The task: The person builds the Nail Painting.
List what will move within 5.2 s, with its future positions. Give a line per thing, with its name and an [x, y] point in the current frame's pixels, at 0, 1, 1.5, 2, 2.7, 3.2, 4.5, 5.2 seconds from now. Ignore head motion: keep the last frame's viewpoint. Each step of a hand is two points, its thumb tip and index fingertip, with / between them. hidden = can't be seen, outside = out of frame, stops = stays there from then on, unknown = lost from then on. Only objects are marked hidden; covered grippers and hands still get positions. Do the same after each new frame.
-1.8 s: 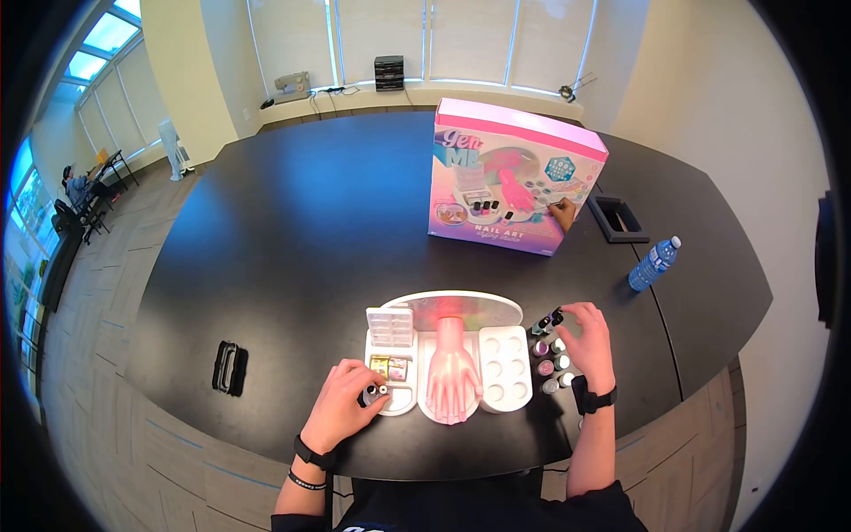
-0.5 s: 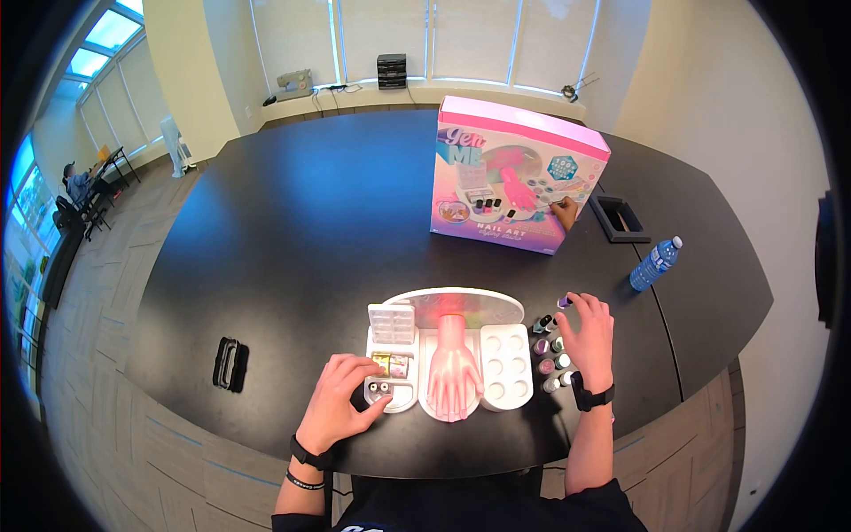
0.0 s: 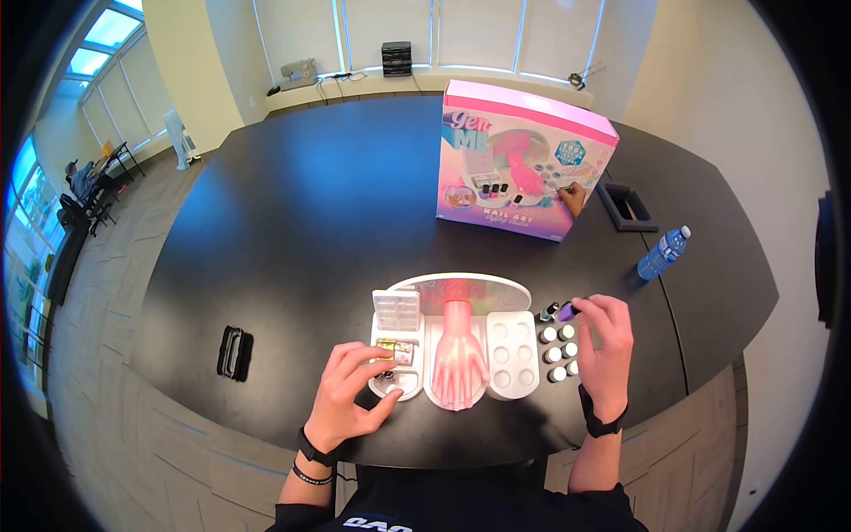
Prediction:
purple nail polish bottle: [568, 311] [437, 391] [410, 380] [398, 377] stops
silver-white nail polish bottle: [557, 315] [557, 315] [557, 315] [557, 315] [557, 315] [557, 315] [577, 300] [518, 346]
left hand: [396, 387]/[392, 361] [441, 402]/[447, 376] [415, 386]/[421, 366] [402, 383]/[404, 367] [401, 382]/[402, 369] [400, 382]/[399, 368] [400, 384]/[394, 349] [425, 383]/[425, 352]
right hand: [580, 317]/[577, 300] [453, 400]/[446, 387] [477, 381]/[474, 360] [526, 360]/[526, 344] [549, 346]/[550, 332] [564, 321]/[572, 298] [577, 318]/[581, 292] [537, 361]/[521, 336]

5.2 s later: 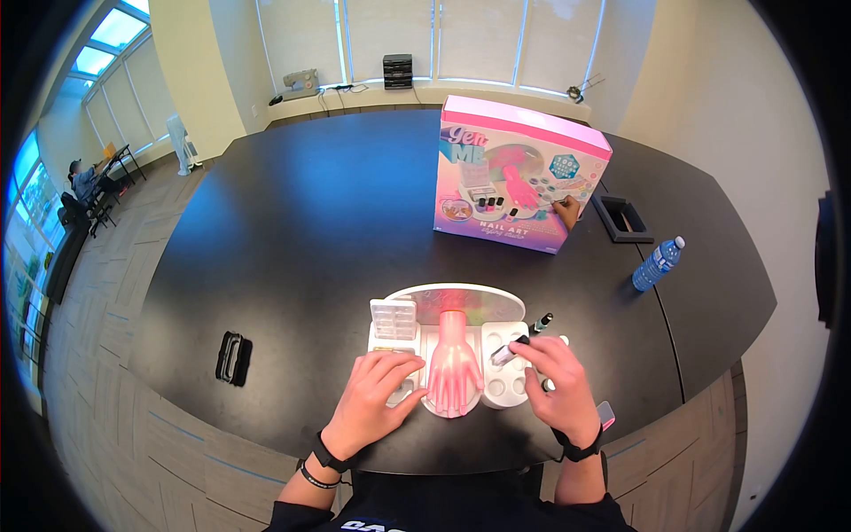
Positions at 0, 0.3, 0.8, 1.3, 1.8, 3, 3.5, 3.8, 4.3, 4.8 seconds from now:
silver-white nail polish bottle: [508, 351] [472, 377] [436, 393] [394, 398] [377, 393] [377, 397] [377, 396] [377, 394] [381, 393] hidden
green nail polish bottle: [540, 325] [540, 325] [540, 325] [540, 325] [540, 325] [540, 324] [545, 321] [545, 318] [538, 325] [482, 363]
left hand: [420, 390]/[420, 360] [434, 398]/[435, 369] [437, 407]/[439, 376] [403, 402]/[407, 386] [385, 400]/[386, 384] [382, 403]/[383, 392] [381, 401]/[382, 390] [380, 399]/[382, 388] [391, 396]/[389, 381] [410, 393]/[406, 369]
right hand: [529, 369]/[513, 344] [500, 393]/[473, 371] [467, 410]/[436, 392] [501, 370]/[492, 347] [552, 327]/[554, 301] [542, 337]/[544, 316] [545, 335]/[547, 313] [546, 335]/[548, 312] [543, 344]/[542, 318] [491, 378]/[479, 355]

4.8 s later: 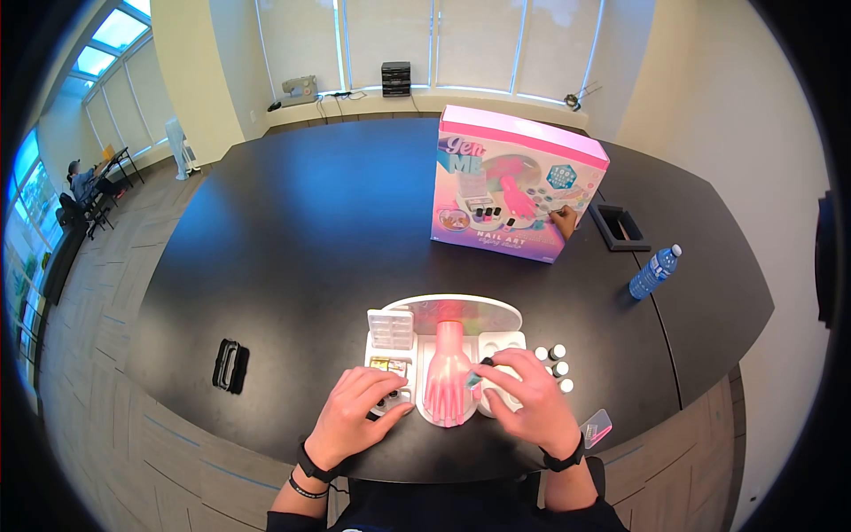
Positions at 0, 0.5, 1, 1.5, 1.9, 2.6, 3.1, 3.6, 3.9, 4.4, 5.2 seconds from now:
green nail polish bottle: [479, 374] [432, 396] [412, 404] [394, 404] [384, 406] [384, 406] [382, 405] [385, 404] [385, 404] [378, 403] [387, 397]
left hand: [407, 403]/[403, 379] [424, 411]/[423, 377] [418, 412]/[423, 388] [403, 408]/[405, 391] [394, 410]/[392, 397] [391, 412]/[391, 398] [391, 410]/[388, 398] [390, 409]/[387, 397] [394, 408]/[387, 396] [394, 397]/[388, 386] [404, 393]/[400, 381]
right hand: [488, 388]/[476, 366] [448, 415]/[429, 395] [437, 422]/[417, 405] [455, 412]/[437, 395] [483, 398]/[471, 377] [508, 395]/[500, 375] [509, 396]/[501, 378] [509, 394]/[503, 377] [512, 392]/[507, 373] [536, 381]/[535, 359] [581, 362]/[584, 339]

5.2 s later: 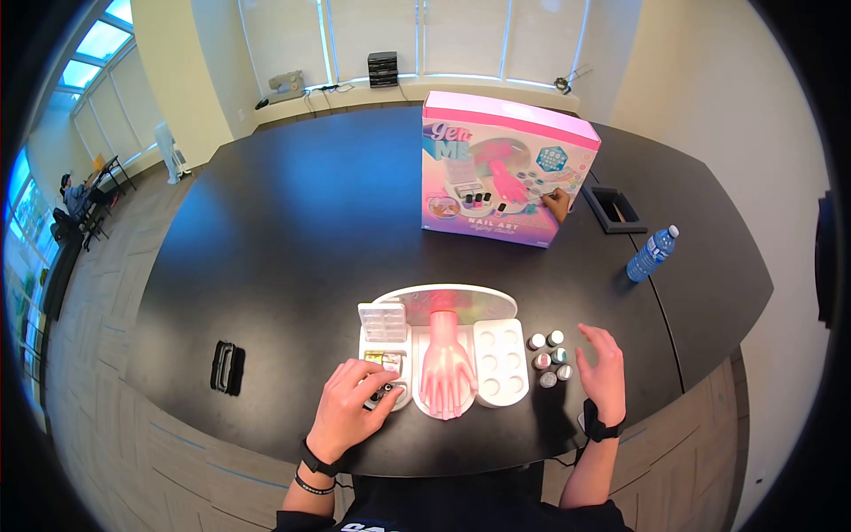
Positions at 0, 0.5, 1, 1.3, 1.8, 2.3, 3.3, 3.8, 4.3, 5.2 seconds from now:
purple glitter jar: [536, 342] [536, 342] [537, 340] [537, 328] [493, 337] stops
green glitter jar: [555, 339] [555, 339] [555, 339] [555, 339] [555, 339] [555, 339] [555, 339] [556, 337] [547, 325] [511, 335]
right hand: [580, 348]/[581, 325] [555, 346]/[557, 328] [537, 345]/[538, 331] [536, 336]/[539, 319] [492, 344]/[493, 329] [489, 344]/[489, 331] [551, 336]/[555, 316] [552, 342]/[559, 325] [544, 332]/[551, 313] [514, 343]/[514, 324]

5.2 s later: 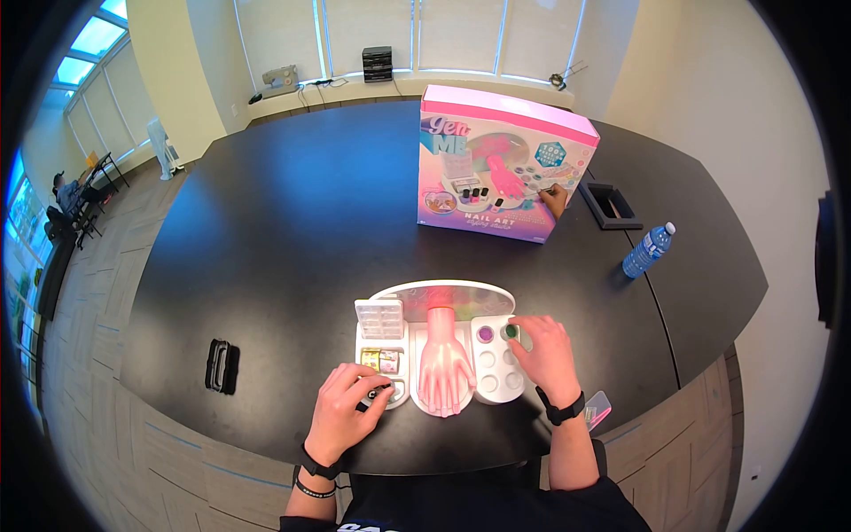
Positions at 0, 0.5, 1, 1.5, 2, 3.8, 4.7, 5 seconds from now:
pink glitter jar: [539, 357] [539, 357] [539, 357] [543, 353] [516, 352] [488, 358] stops
teal glitter jar: [555, 353] [555, 353] [555, 353] [555, 353] hidden [557, 350] [526, 352] [515, 355]
left hand: [389, 388]/[384, 379] [387, 388]/[384, 380] [387, 387]/[384, 380] [386, 384]/[382, 372] [391, 378]/[387, 358] stops
right hand: [512, 339]/[512, 320] [517, 339]/[518, 321] [539, 358]/[541, 339] [542, 356]/[543, 346] [519, 356]/[520, 344] [558, 352]/[564, 337] [524, 358]/[528, 343] [514, 362]/[516, 348]

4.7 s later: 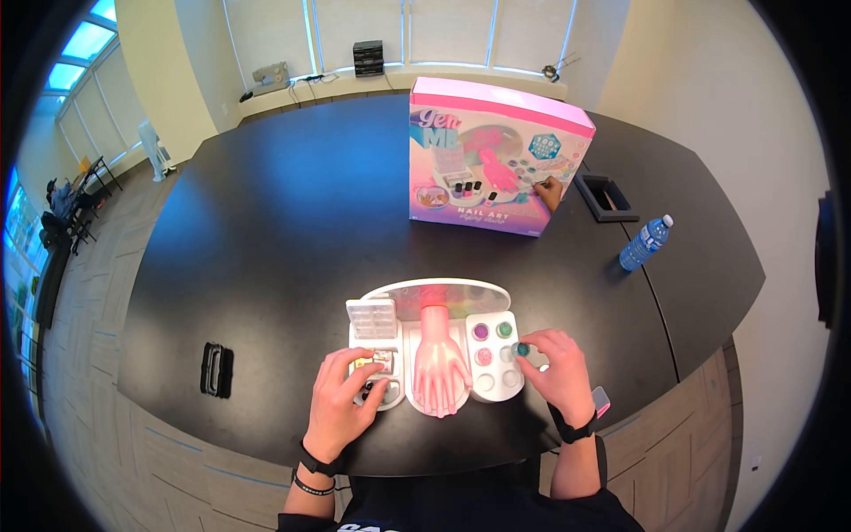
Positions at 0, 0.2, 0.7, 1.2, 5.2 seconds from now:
right hand: [521, 356]/[524, 341] [510, 360]/[512, 346] [509, 360]/[510, 346] [527, 358]/[529, 341] [545, 371]/[551, 351]

